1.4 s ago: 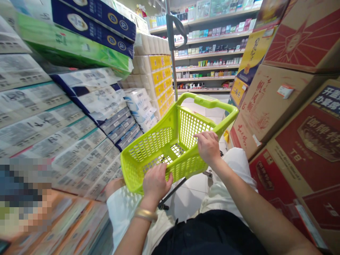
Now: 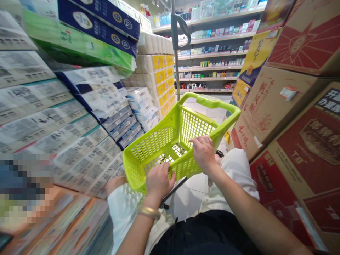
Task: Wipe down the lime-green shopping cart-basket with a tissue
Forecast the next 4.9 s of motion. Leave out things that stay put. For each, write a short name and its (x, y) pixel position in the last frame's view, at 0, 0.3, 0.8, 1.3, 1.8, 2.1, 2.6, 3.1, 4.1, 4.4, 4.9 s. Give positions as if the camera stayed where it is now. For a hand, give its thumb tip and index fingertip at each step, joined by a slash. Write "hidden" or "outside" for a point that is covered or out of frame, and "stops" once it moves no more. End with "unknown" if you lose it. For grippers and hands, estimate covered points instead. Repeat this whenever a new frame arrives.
left hand: (171, 171)/(169, 168) (171, 172)/(169, 169) (171, 172)/(170, 168) (167, 169)/(165, 165) (161, 166)/(159, 161) (165, 160)/(160, 144) (192, 166)/(190, 144) (193, 166)/(190, 146) (192, 166)/(188, 147) (189, 166)/(188, 147) (188, 166)/(186, 148)
right hand: (193, 144)/(188, 143) (177, 158)/(171, 157) (181, 154)/(175, 153) (195, 141)/(190, 140) (206, 134)/(200, 132) (196, 140)/(192, 138) (213, 134)/(206, 131) (204, 139)/(197, 137) (203, 139)/(196, 137) (215, 133)/(207, 131) (211, 135)/(203, 133)

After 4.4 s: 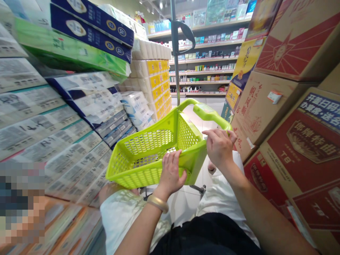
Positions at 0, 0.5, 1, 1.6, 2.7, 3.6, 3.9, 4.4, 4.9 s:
lime-green shopping cart: (166, 148) (165, 149) (165, 149) (164, 149) (167, 148) (173, 139) (176, 138) (178, 138) (176, 135)
white tissue: hidden hidden hidden hidden (218, 134) (202, 155) (206, 146) (190, 156) (184, 152)
left hand: (183, 170)/(182, 150) (183, 170)/(181, 152) (182, 170)/(179, 153) (181, 170)/(179, 153) (176, 166)/(176, 155) (201, 169)/(196, 141) (198, 166)/(191, 143) (189, 168)/(182, 145) (179, 164)/(176, 155)
right hand: (207, 137)/(200, 135) (204, 139)/(197, 137) (202, 142)/(195, 140) (206, 140)/(198, 138) (222, 133)/(214, 134) (201, 152)/(196, 147) (208, 139)/(200, 137) (192, 149)/(187, 151) (186, 149)/(180, 151)

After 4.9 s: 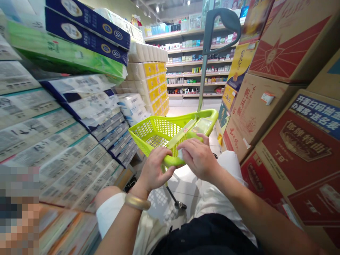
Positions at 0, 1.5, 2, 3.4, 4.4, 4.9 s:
lime-green shopping cart: (173, 137) (167, 139) (166, 138) (166, 138) (163, 141) (162, 141)
white tissue: (181, 154) (182, 152) (184, 154) (196, 148) (184, 152) (184, 144)
left hand: (176, 166)/(174, 157) (181, 165)/(171, 166) (180, 166)/(173, 162) (183, 151)/(177, 142) (169, 158)/(172, 168) (166, 161)/(170, 170)
right hand: (183, 151)/(177, 153) (185, 161)/(183, 148) (188, 159)/(190, 164) (198, 151)/(189, 143) (186, 150)/(179, 151) (188, 141)/(181, 143)

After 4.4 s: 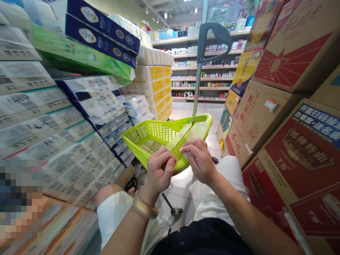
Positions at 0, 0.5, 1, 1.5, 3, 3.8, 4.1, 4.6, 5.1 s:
white tissue: (187, 154) (188, 146) (182, 150) (179, 142) (188, 134) (178, 146) (187, 141) (174, 149) (171, 150)
left hand: (173, 158)/(175, 168) (171, 161)/(173, 170) (167, 160)/(172, 171) (159, 162)/(164, 173) (174, 163)/(166, 156) (172, 163)/(166, 157) (169, 165)/(164, 158) stops
right hand: (189, 151)/(182, 152) (191, 143)/(184, 144) (186, 146)/(180, 149) (181, 139)/(175, 143) (189, 133)/(183, 134) (185, 146)/(176, 144) (192, 142)/(185, 141) (181, 149)/(173, 149) (178, 150)/(169, 150)

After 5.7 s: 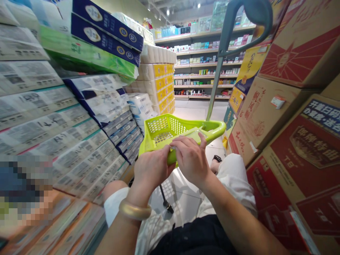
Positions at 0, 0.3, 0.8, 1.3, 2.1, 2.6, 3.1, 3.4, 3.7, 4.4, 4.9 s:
white tissue: (185, 137) (189, 133) (198, 130) (195, 135) (192, 139) (195, 137) (192, 135) hidden hidden hidden hidden
right hand: (178, 146)/(171, 147) (191, 132)/(184, 134) (202, 131)/(194, 130) (200, 136)/(191, 134) (195, 144)/(186, 140) (199, 143)/(191, 139) (196, 138)/(187, 137) (178, 136)/(176, 141) (180, 137)/(180, 140) (178, 138)/(178, 142) (190, 130)/(187, 134)

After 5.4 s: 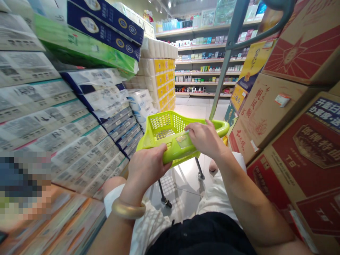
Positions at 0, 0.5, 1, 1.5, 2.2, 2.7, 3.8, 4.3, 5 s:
lime-green shopping cart: (177, 137) (176, 138) (176, 138) (176, 138) (175, 139) (174, 139) (170, 140) (161, 140) (161, 140)
white tissue: (188, 131) (191, 132) (193, 131) (198, 134) (192, 136) (192, 136) (193, 136) (190, 139) hidden
left hand: (169, 161)/(163, 156) (168, 161)/(162, 156) (168, 160)/(161, 156) (167, 160)/(161, 157) (164, 161)/(158, 156) (163, 161)/(158, 157) (153, 161)/(145, 149) (175, 142)/(170, 136) (171, 143)/(167, 137)
right hand: (189, 129)/(182, 131) (192, 136)/(184, 132) (194, 135)/(188, 131) (196, 134)/(190, 135) (194, 138)/(188, 137) (196, 137)/(189, 135) (196, 135)/(190, 136) (193, 138)/(187, 139) (187, 142)/(181, 142)

